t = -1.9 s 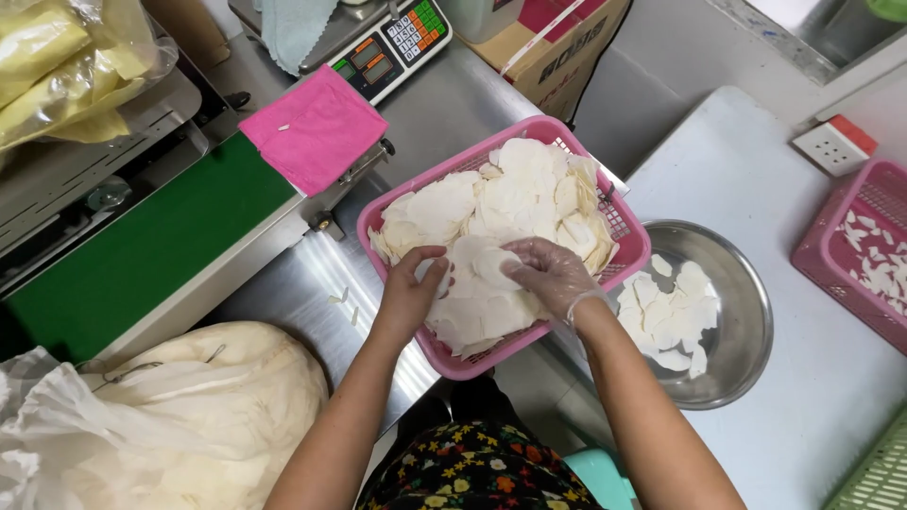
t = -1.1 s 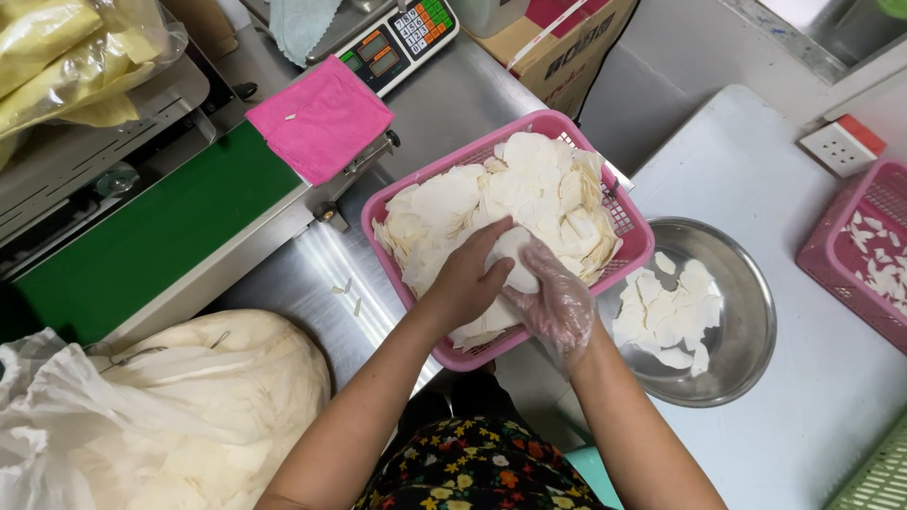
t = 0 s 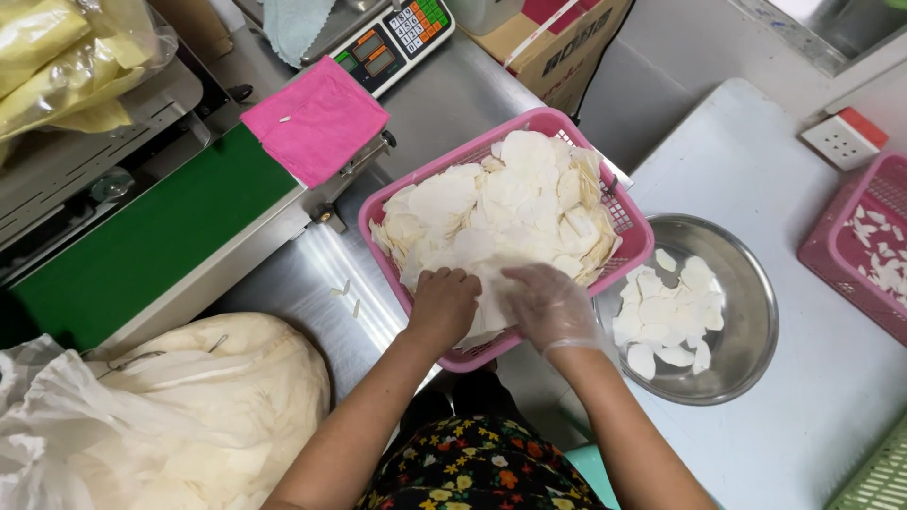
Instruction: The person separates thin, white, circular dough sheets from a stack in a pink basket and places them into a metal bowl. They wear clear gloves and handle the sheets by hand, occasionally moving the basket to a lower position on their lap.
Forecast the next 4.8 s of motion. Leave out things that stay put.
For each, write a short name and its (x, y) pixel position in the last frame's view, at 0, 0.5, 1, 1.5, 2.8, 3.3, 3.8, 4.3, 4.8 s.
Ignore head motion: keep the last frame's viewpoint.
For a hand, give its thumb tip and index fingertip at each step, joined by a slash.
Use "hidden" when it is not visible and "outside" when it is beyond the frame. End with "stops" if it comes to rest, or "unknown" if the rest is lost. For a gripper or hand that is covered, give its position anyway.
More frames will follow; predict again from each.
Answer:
thin white round slice: hidden hidden (486, 282) (489, 287) (481, 286) (530, 275) hidden hidden hidden
left hand: (472, 302)/(475, 293) (401, 264)/(406, 257) (357, 296)/(357, 287) (448, 272)/(445, 255) (481, 270)/(486, 260) (450, 233)/(463, 216) (473, 294)/(464, 278) (467, 299)/(469, 284) (457, 278)/(451, 258)
right hand: (511, 299)/(501, 276) (500, 310)/(504, 304) (501, 270)/(494, 267) (490, 276)/(490, 275) (523, 241)/(480, 247) (554, 256)/(535, 238) (690, 291)/(735, 282) (481, 297)/(492, 264) (472, 308)/(482, 290)

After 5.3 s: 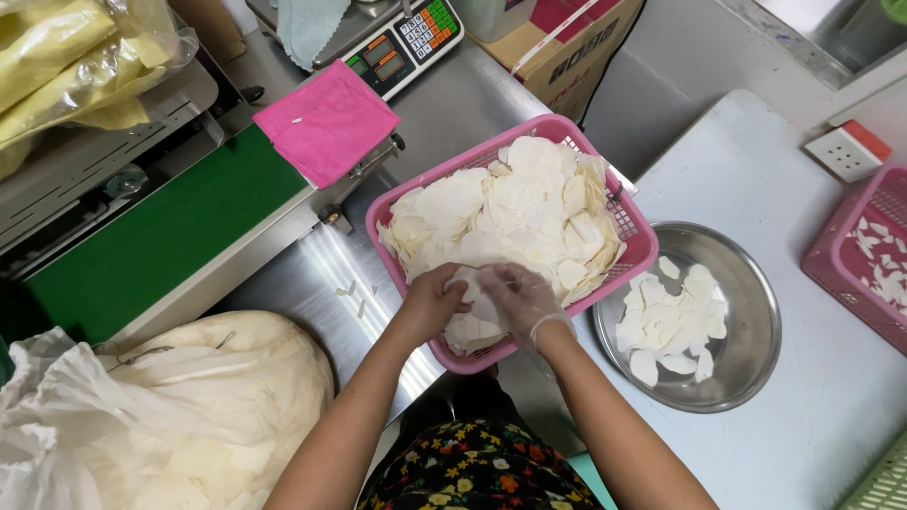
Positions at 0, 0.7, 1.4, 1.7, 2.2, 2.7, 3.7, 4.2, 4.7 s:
small bunch of white slices: (469, 285) (468, 284) (482, 262) (481, 284) (515, 287) (670, 320) hidden hidden hidden
left hand: (467, 281)/(470, 271) (469, 288)/(473, 282) (447, 261)/(460, 243) (463, 281)/(478, 261) (443, 280)/(453, 247) (349, 280)/(352, 261) (489, 281)/(485, 260) (496, 286)/(495, 280) (488, 263)/(488, 251)
right hand: (473, 282)/(478, 282) (471, 295)/(481, 291) (506, 262)/(504, 259) (477, 274)/(480, 266) (515, 270)/(520, 262) (687, 310)/(696, 304) (514, 298)/(524, 273) (522, 306)/(533, 280) (500, 269)/(508, 257)

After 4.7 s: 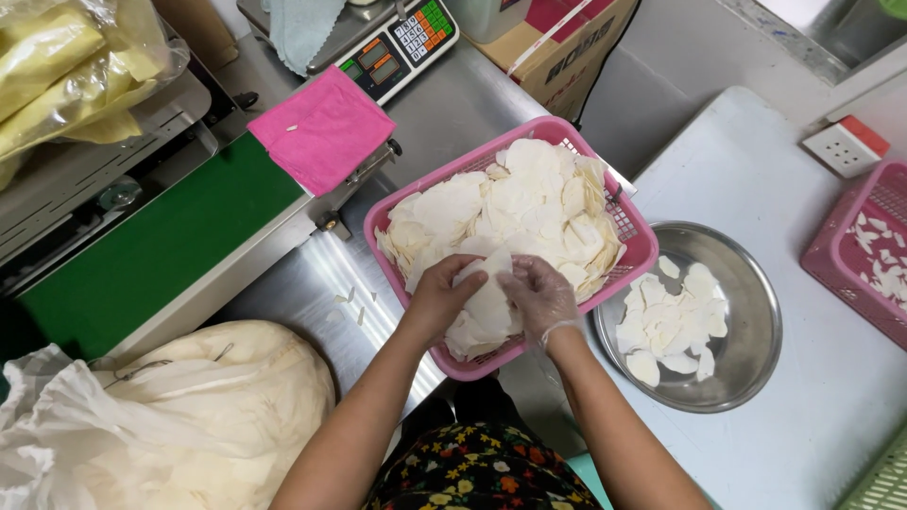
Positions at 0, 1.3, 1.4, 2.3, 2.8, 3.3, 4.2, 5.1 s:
small bunch of white slices: (489, 278) (484, 270) (484, 270) (490, 268) (484, 283) (486, 281) (639, 279) hidden
left hand: (486, 272)/(486, 260) (479, 285)/(473, 253) (474, 285)/(471, 253) (451, 262)/(455, 256) (476, 274)/(462, 264) (467, 273)/(454, 247) (457, 269)/(462, 254) (476, 276)/(469, 265)
right hand: (499, 277)/(506, 265) (503, 272)/(511, 265) (509, 269)/(515, 263) (509, 270)/(504, 253) (497, 281)/(491, 261) (506, 285)/(500, 270) (641, 276)/(649, 261) (537, 288)/(544, 261)

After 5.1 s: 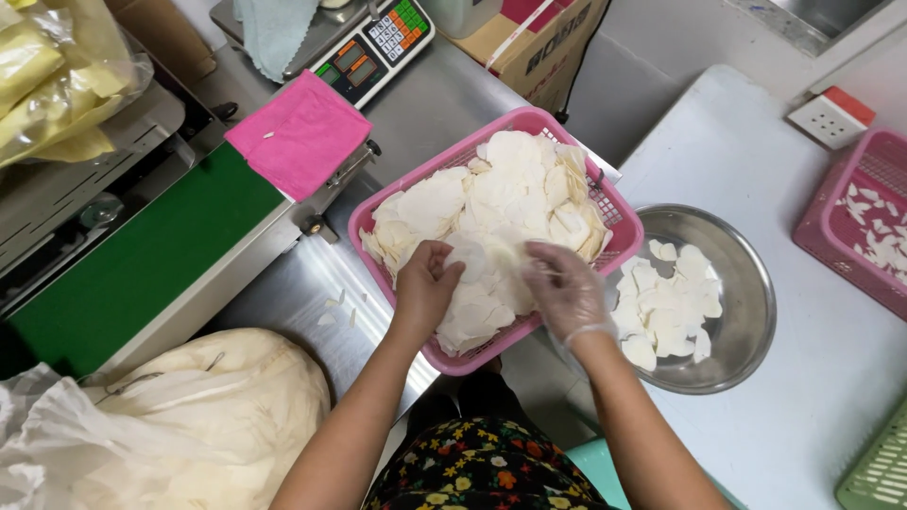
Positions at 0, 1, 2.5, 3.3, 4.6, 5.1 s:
small bunch of white slices: hidden hidden hidden (526, 262) (477, 278) (472, 279)
left hand: (458, 267)/(451, 257) (466, 267)/(459, 258) (487, 294)/(481, 287) (489, 289)/(492, 278) (455, 263)/(468, 252) (467, 280)/(468, 252)
right hand: (518, 275)/(524, 248) (466, 279)/(472, 267) (509, 304)/(516, 278) (542, 261)/(542, 249) (498, 274)/(497, 257) (495, 271)/(496, 264)

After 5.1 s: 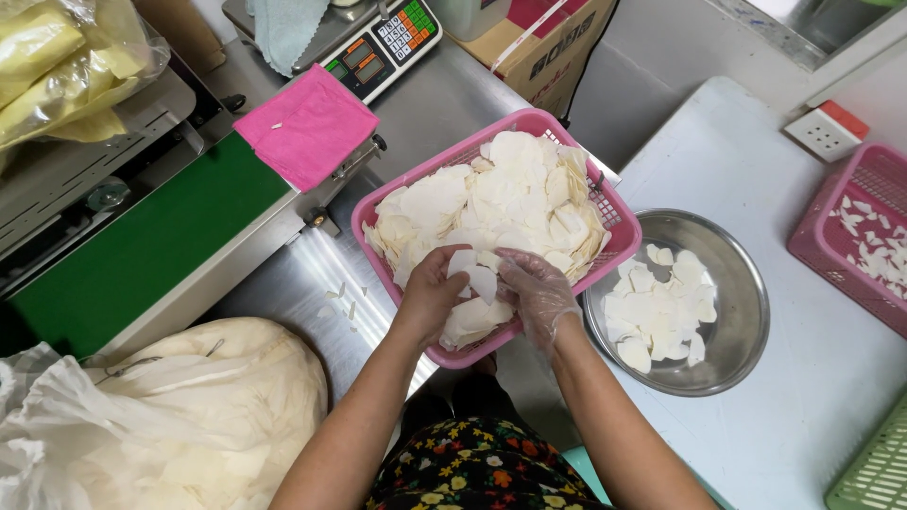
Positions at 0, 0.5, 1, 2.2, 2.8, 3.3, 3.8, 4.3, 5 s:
small bunch of white slices: (475, 273) (479, 276) (487, 285) (552, 279) hidden hidden hidden hidden hidden
thin white round slice: hidden hidden hidden hidden hidden hidden (459, 255) (468, 254) (488, 245)
left hand: (469, 274)/(471, 247) (474, 276)/(469, 259) (478, 283)/(475, 264) (448, 287)/(440, 269) (419, 280)/(423, 274) (431, 267)/(437, 254) (425, 253)/(427, 254) (453, 263)/(441, 249) (426, 257)/(422, 245)
right hand: (497, 265)/(499, 259) (472, 277)/(478, 264) (476, 288)/(482, 274) (561, 268)/(563, 261) (608, 278)/(634, 258) (475, 281)/(473, 242) (470, 269)/(468, 258) (482, 252)/(482, 246) (500, 242)/(501, 238)

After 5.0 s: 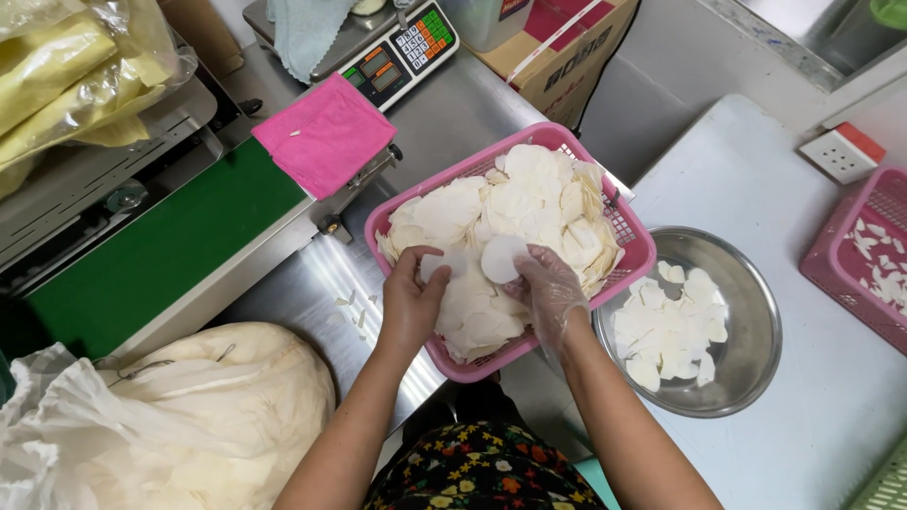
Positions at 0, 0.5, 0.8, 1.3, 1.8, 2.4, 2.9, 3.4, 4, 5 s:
thin white round slice: (503, 259) (499, 287) (607, 281) hidden hidden hidden hidden hidden hidden hidden
left hand: (441, 270)/(437, 257) (497, 275)/(490, 261) (484, 275)/(486, 255) (520, 299)/(511, 275) (505, 308)/(505, 290) (531, 302)/(520, 286) (502, 283)/(505, 277) (494, 275)/(498, 282) (504, 297)/(501, 265) (524, 298)/(529, 281)
right hand: (516, 257)/(516, 253) (513, 280)/(512, 265) (610, 271)/(619, 255) (658, 310)/(693, 292) (552, 311)/(546, 293) (546, 292)/(552, 268) (533, 291)/(538, 265) (518, 309)/(526, 275) (520, 297)/(521, 268) (529, 302)/(538, 282)

